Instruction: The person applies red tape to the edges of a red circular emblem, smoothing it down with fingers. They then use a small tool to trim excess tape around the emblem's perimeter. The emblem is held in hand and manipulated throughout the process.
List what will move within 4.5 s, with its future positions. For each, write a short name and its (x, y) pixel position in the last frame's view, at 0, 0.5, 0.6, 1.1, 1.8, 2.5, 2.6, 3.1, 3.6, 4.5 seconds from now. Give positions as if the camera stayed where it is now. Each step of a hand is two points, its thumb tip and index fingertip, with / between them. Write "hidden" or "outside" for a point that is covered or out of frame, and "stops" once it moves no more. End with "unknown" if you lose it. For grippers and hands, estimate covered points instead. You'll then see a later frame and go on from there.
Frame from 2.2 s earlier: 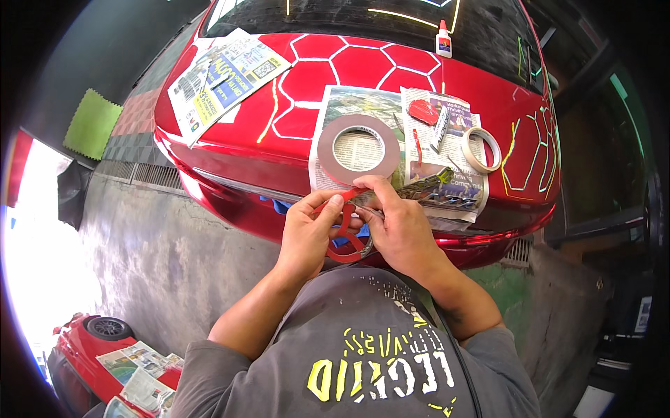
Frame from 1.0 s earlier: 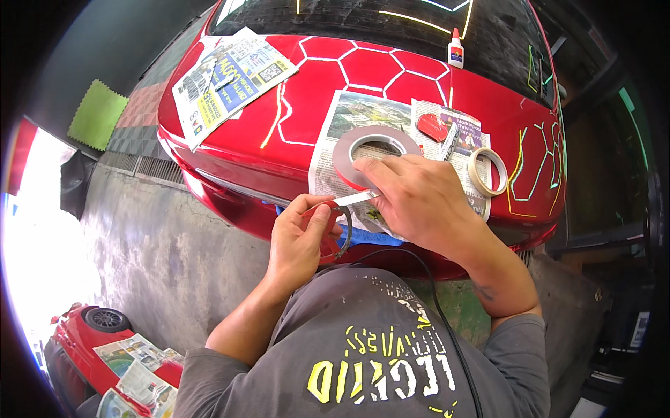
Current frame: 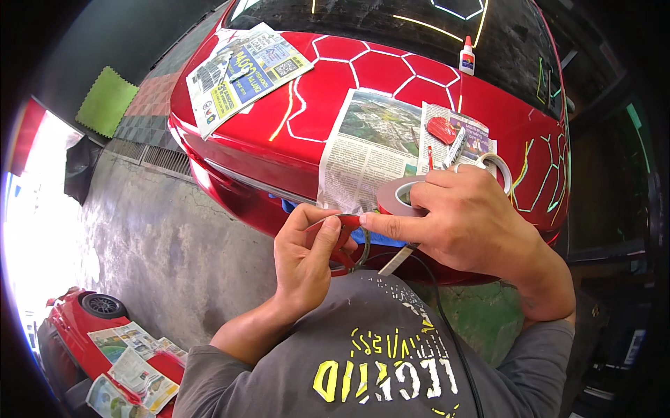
red and chrome circular emblem: (344, 246) (345, 247) (346, 247) (346, 250) (340, 240) (333, 241) (333, 242) (335, 247) (338, 250) (342, 222)
large roll of red tape: (410, 201) (408, 213) (410, 213) hidden hidden (391, 220) (391, 221) hidden hidden (388, 160)
thin metal cutter blade: (397, 260) (389, 262) (388, 263) (371, 268) (371, 257) (359, 262) (360, 264) (363, 266) (363, 258) (370, 196)
left hand: (332, 218)/(337, 219) (339, 220)/(338, 225) (339, 220)/(338, 225) (343, 217)/(337, 218) (331, 211)/(328, 213) (322, 213)/(331, 205) (320, 214)/(330, 206) (321, 211)/(331, 210) (326, 216)/(336, 214) (328, 194)/(332, 190)
right hand: (410, 225)/(379, 221) (408, 237)/(379, 225) (408, 239)/(380, 226) (400, 246)/(378, 233) (396, 248)/(373, 232) (383, 250)/(360, 225) (383, 250)/(361, 227) (385, 255)/(353, 221) (385, 247)/(362, 222) (382, 197)/(376, 175)

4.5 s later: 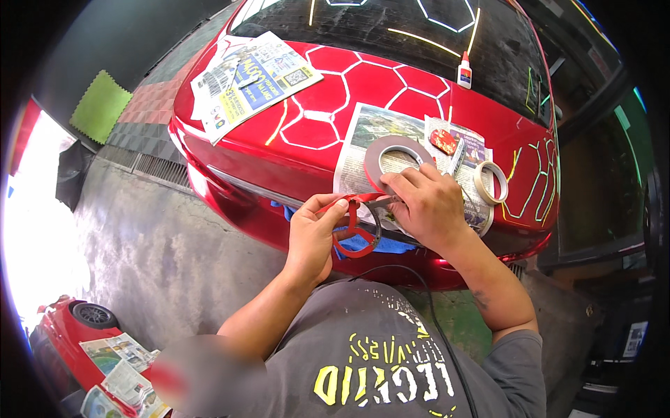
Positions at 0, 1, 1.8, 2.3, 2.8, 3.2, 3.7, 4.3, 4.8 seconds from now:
red and chrome circular emblem: (353, 227) (357, 224) (351, 221) (357, 224) (366, 221) (368, 224) (367, 223) (378, 232) (362, 230)
thin metal cutter blade: (381, 202) (372, 197) (382, 203) (389, 208) (384, 213) (383, 217) hidden hidden hidden
left hand: (340, 199)/(343, 196) (350, 206)/(352, 196) (352, 200)/(350, 193) (338, 204)/(362, 195) (348, 220)/(366, 206) (351, 223)/(369, 208) (364, 227)/(366, 211) (368, 235)/(369, 218) (336, 207)/(362, 206)
right hand: (392, 202)/(387, 182) (373, 203)/(376, 191) (424, 201)/(416, 189) (403, 218)/(403, 215) (397, 220)/(400, 221) (395, 224)/(397, 225) (391, 236)/(392, 224) (409, 260)/(413, 254) (396, 229)/(406, 204)

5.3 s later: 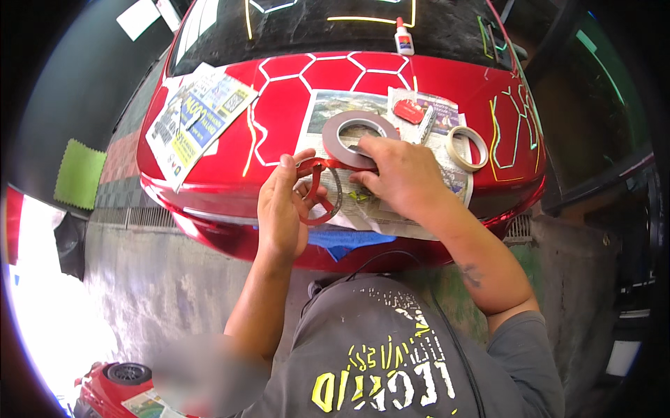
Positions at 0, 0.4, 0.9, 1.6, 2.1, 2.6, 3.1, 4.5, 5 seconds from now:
red and chrome circular emblem: (315, 191) (314, 162) (316, 147) (307, 157) (295, 153) (308, 145) (323, 144) (322, 172) (324, 175)
large roll of red tape: (361, 139) (360, 113) (369, 74) (353, 92) (346, 103) (375, 100) (383, 117) (366, 126) (366, 126)
thin metal cutter blade: hidden hidden hidden hidden hidden hidden hidden (338, 150) (336, 173)
left hand: (285, 157)/(311, 152) (302, 133)/(316, 126) (298, 117)/(310, 116) (294, 128)/(306, 131) (295, 136)/(301, 140) (311, 139)/(313, 137) (312, 121)/(319, 122) (311, 152)/(316, 136) (314, 154)/(319, 138)
right hand: (359, 176)/(370, 157) (353, 151)/(363, 129) (366, 119)/(372, 90) (344, 129)/(367, 113) (334, 135)/(368, 119) (369, 123)/(402, 109) (367, 126)/(399, 126) (344, 153)/(336, 139) (347, 154)/(348, 151)

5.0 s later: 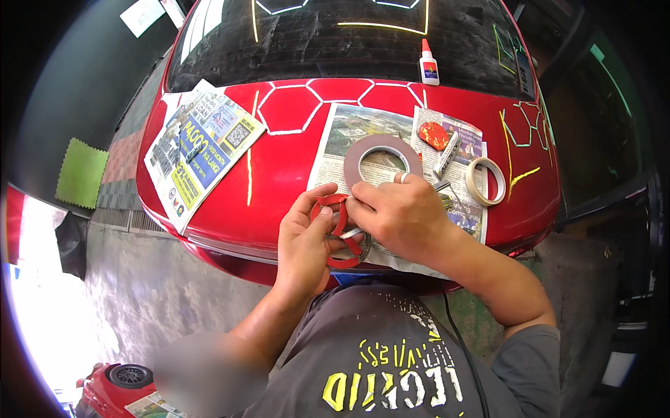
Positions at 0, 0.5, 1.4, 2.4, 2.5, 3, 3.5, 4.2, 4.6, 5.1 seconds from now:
red and chrome circular emblem: (338, 230) (346, 228) (353, 228) (350, 228) (351, 226) (350, 228) (353, 228) stops
left hand: (328, 208)/(333, 187) (333, 210)/(327, 184) (344, 201)/(341, 194) (331, 204)/(332, 196) (334, 207)/(335, 190) (344, 204)/(344, 203) (349, 210)/(348, 206) (357, 207)/(351, 208) (355, 210)/(353, 211) (361, 211)/(358, 214)
right hand: (364, 213)/(365, 208) (364, 206)/(357, 188) (362, 203)/(366, 196) (358, 206)/(360, 193) (362, 204)/(368, 196) (380, 196)/(385, 174) (387, 204)/(386, 199) (388, 210)/(395, 208) (386, 206)/(393, 207) (394, 211)/(406, 213)

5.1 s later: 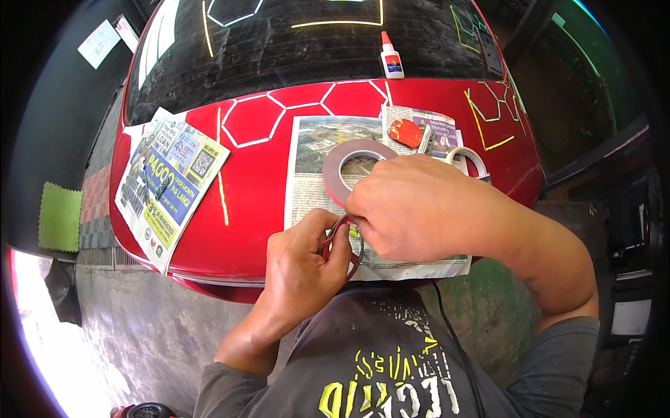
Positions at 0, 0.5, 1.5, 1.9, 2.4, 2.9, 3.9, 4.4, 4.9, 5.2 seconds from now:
red and chrome circular emblem: (341, 249) (336, 237) (344, 249) (347, 241) (344, 236) (336, 242) (344, 239) (348, 231) (346, 234) (338, 243)
large roll of red tape: (363, 175) (362, 173) (372, 173) (372, 173) (372, 173) (370, 175) (384, 149) (386, 138) (385, 146) (382, 165)
thin metal cutter blade: hidden hidden (338, 217) (350, 203) (351, 198) (356, 196) (366, 193) (365, 191) (365, 184) (368, 186)
left hand: (344, 228)/(340, 231) (326, 210)/(329, 216) (331, 220)/(323, 226) (313, 205)/(327, 218) (311, 213)/(321, 219) (325, 209)/(330, 214) (319, 211)/(332, 210) (324, 205)/(335, 206) (329, 205)/(331, 214) (327, 208)/(326, 221)
right hand: (378, 223)/(390, 222) (366, 207)/(363, 189) (349, 221)/(355, 217) (355, 210)/(357, 204) (358, 209)/(356, 197) (365, 205)/(360, 181) (381, 196)/(384, 187) (387, 193)/(377, 168) (379, 202)/(375, 169) (372, 207)/(380, 187)

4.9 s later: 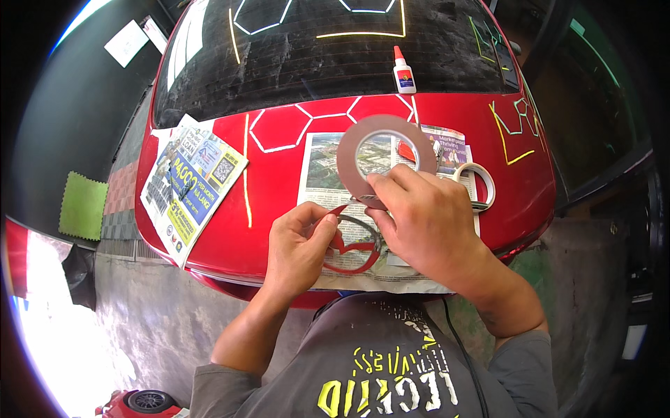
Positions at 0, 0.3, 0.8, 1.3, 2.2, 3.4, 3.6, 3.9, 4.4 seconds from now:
red and chrome circular emblem: (349, 243) (340, 251) (337, 248) (335, 252) (338, 255) (336, 254) (337, 256) (334, 252) (354, 254)
large roll of red tape: (386, 162) (384, 179) (384, 186) (380, 192) stops
thin metal cutter blade: (366, 198) (371, 199) (371, 200) (368, 202) (342, 226) (343, 220) (338, 218) (349, 213) (384, 214)
left hand: (333, 216)/(337, 224) (332, 218)/(331, 230) (331, 224)/(333, 226) (328, 227)/(329, 233) (331, 232)/(327, 239) (329, 230)/(325, 239) (328, 230)/(324, 238) (324, 229)/(321, 237) (327, 226)/(338, 229)
right hand: (380, 215)/(376, 183) (373, 219)/(382, 201) (371, 219)/(382, 193) (407, 210)/(373, 174) (377, 249)/(366, 231) (370, 250)/(369, 234) (365, 248)/(364, 235) (376, 238)/(376, 227) (374, 233)/(367, 225)

